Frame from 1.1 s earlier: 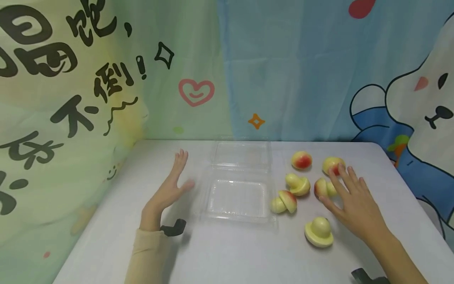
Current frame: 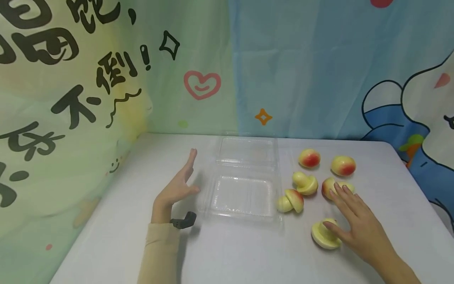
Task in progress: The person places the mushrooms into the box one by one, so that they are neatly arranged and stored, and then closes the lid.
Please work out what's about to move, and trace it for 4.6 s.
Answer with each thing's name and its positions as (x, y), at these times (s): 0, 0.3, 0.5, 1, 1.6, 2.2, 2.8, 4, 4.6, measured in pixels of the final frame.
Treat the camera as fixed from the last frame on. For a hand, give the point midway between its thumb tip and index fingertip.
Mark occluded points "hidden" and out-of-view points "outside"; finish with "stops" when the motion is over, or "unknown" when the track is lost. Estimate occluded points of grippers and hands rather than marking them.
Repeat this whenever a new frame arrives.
yellow toy mushroom with red-tinted cap: (326, 234) (326, 234) (326, 234) (326, 234) (326, 234) (326, 234) (325, 232) (327, 220) (329, 216)
left hand: (204, 167) (203, 167) (203, 168) (205, 170) (213, 173) (216, 174) stops
right hand: (328, 206) (324, 211) (324, 215) (322, 226) (325, 232) (323, 233) (323, 227) (326, 215) (328, 211)

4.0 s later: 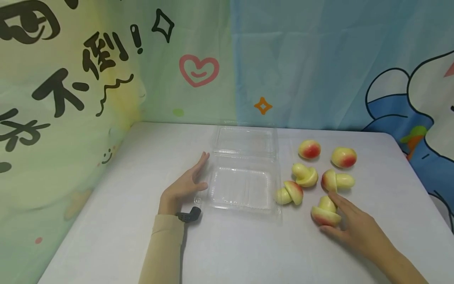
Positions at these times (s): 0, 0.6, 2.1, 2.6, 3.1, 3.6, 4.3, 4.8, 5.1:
yellow toy mushroom with red-tinted cap: (326, 213) (328, 209) (325, 210) (324, 210) (319, 206) (311, 198) (299, 184) (282, 172) (270, 164)
right hand: (326, 208) (328, 204) (327, 204) (326, 203) (321, 200) (313, 194) (303, 181) (287, 168) (275, 161)

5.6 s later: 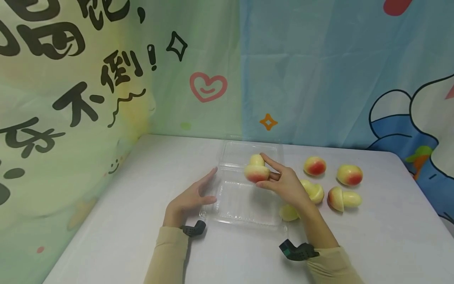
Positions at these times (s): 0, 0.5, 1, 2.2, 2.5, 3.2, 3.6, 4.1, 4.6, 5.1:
yellow toy mushroom with red-tinted cap: (257, 170) (235, 169) (228, 176) (224, 183) (225, 186) stops
right hand: (262, 167) (242, 167) (236, 174) (232, 181) stops

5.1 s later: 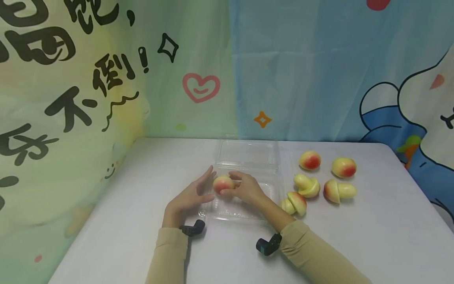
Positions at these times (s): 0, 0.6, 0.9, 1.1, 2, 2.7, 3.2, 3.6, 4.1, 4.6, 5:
yellow toy mushroom with red-tinted cap: (338, 191) (338, 191) (338, 191) (338, 191) (338, 191) (339, 189) (339, 189) (338, 188) (336, 187) (336, 183) (334, 182)
right hand: (230, 180) (239, 174) (260, 171) (284, 171) (341, 180) (340, 185) (343, 184) (341, 184) (339, 182) (339, 179) (335, 179)

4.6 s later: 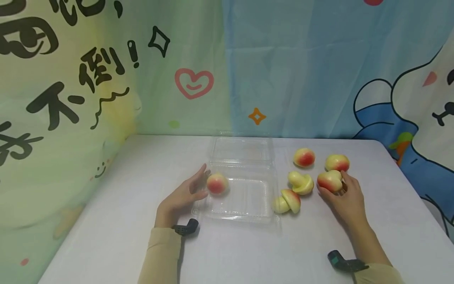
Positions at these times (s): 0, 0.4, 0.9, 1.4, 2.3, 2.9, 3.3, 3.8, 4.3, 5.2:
yellow toy mushroom with red-tinted cap: (330, 181) (328, 180) (329, 180) (328, 180) (327, 175) (310, 168) (302, 167) (293, 166) (282, 169) (262, 176)
right hand: (333, 177) (329, 176) (331, 177) (330, 177) (330, 171) (313, 166) (305, 164) (296, 165) (286, 168) (267, 173)

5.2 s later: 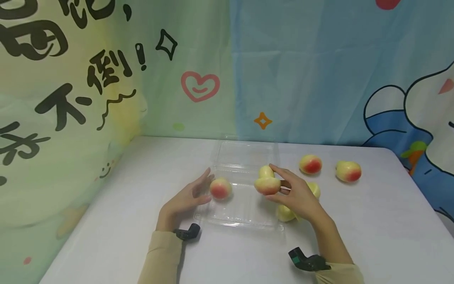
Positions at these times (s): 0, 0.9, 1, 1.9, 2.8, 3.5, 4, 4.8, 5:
yellow toy mushroom with red-tinted cap: (267, 182) (246, 179) (245, 180) (243, 185) (243, 188) stops
right hand: (272, 179) (252, 176) (250, 177) (249, 183) (249, 187) stops

